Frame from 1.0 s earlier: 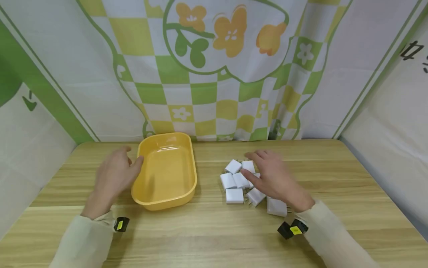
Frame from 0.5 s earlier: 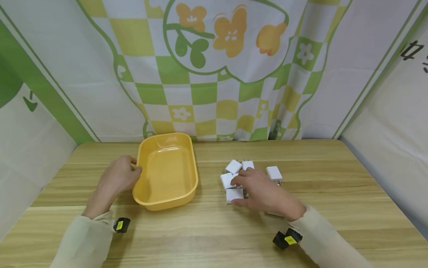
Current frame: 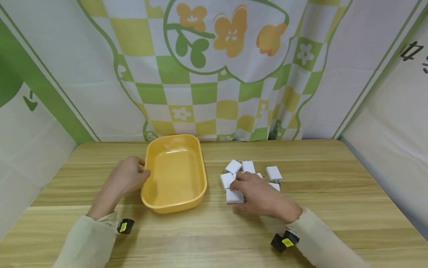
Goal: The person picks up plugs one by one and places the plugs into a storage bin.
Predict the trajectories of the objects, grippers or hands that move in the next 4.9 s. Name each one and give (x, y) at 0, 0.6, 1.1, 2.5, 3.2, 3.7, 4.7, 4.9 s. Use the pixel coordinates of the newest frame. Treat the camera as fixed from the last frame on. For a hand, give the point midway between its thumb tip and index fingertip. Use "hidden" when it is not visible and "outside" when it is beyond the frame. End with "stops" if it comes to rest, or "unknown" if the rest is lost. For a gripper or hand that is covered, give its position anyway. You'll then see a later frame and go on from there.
yellow plastic storage bin: (175, 173) (186, 177) (194, 179) stops
white charger plug: (235, 196) (238, 208) (244, 220) (201, 193) (193, 200) (190, 204) (187, 207) (185, 207)
left hand: (143, 167) (154, 170) (161, 173) (162, 185) stops
right hand: (226, 197) (233, 207) (238, 221) (192, 194) (184, 201) (184, 207) (182, 207) (180, 208)

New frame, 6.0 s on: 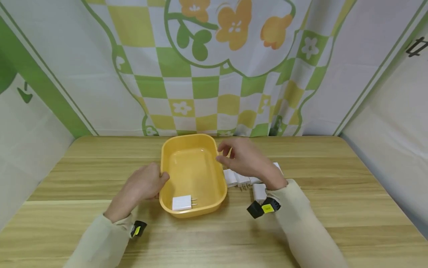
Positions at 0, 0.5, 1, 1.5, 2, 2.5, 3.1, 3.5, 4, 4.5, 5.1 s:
white charger plug: (230, 177) (230, 177) (228, 178) (230, 183) (233, 163) (220, 159) (205, 183) (204, 193) (205, 195) stops
right hand: (212, 156) (222, 167) (220, 174) (220, 179) (230, 167) (211, 159) (195, 183) (194, 193) (195, 195) (195, 198) (196, 199)

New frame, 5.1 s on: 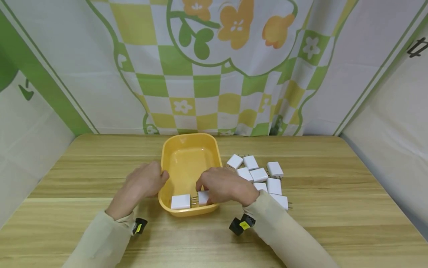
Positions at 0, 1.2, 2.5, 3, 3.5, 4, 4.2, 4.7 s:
white charger plug: (244, 174) (244, 174) (245, 180) (243, 182) (240, 184) (232, 168) (228, 165) (204, 172)
right hand: (197, 197) (214, 162) (235, 175) (234, 178) (231, 180) (231, 171) (223, 167) (196, 170)

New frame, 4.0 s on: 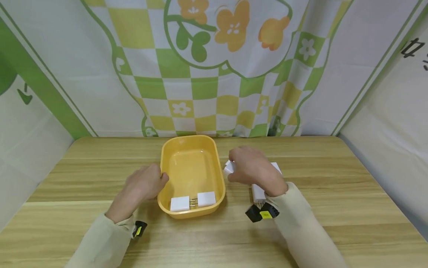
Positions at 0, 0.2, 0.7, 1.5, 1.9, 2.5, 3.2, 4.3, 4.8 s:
yellow plastic storage bin: (191, 176) (191, 176) (193, 177) (198, 179) (199, 180) (199, 180) (198, 180) (195, 178) (195, 178)
white charger plug: (230, 169) (226, 166) (203, 173) (189, 188) (188, 191) (188, 193) (186, 195) stops
left hand: (157, 179) (157, 180) (159, 180) (165, 183) (165, 183) (164, 183) (164, 183) (161, 182) (161, 182)
right hand: (230, 172) (221, 168) (195, 172) (181, 187) (181, 188) (181, 191) (180, 192) (208, 153) (224, 161)

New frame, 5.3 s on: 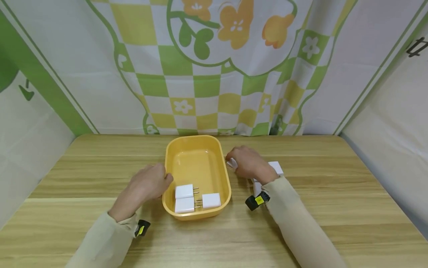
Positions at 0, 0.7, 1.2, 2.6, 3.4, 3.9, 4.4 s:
white charger plug: (233, 164) (233, 166) (236, 155) (193, 167) (188, 175) stops
right hand: (226, 164) (225, 164) (226, 155) (183, 168) (180, 173) (181, 172) (186, 173)

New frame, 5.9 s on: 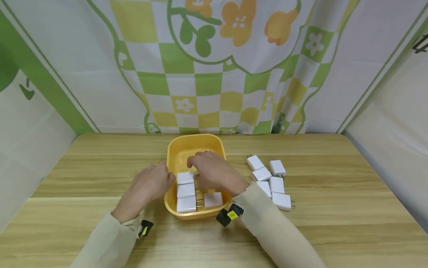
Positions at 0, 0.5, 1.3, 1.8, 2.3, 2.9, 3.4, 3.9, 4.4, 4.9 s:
white charger plug: (255, 162) (255, 162) (255, 162) (252, 161) (243, 151) (212, 169) (210, 179) (211, 183) stops
right hand: (187, 170) (212, 149) (246, 162) (248, 165) (235, 154) (202, 169) (201, 179) (203, 182) stops

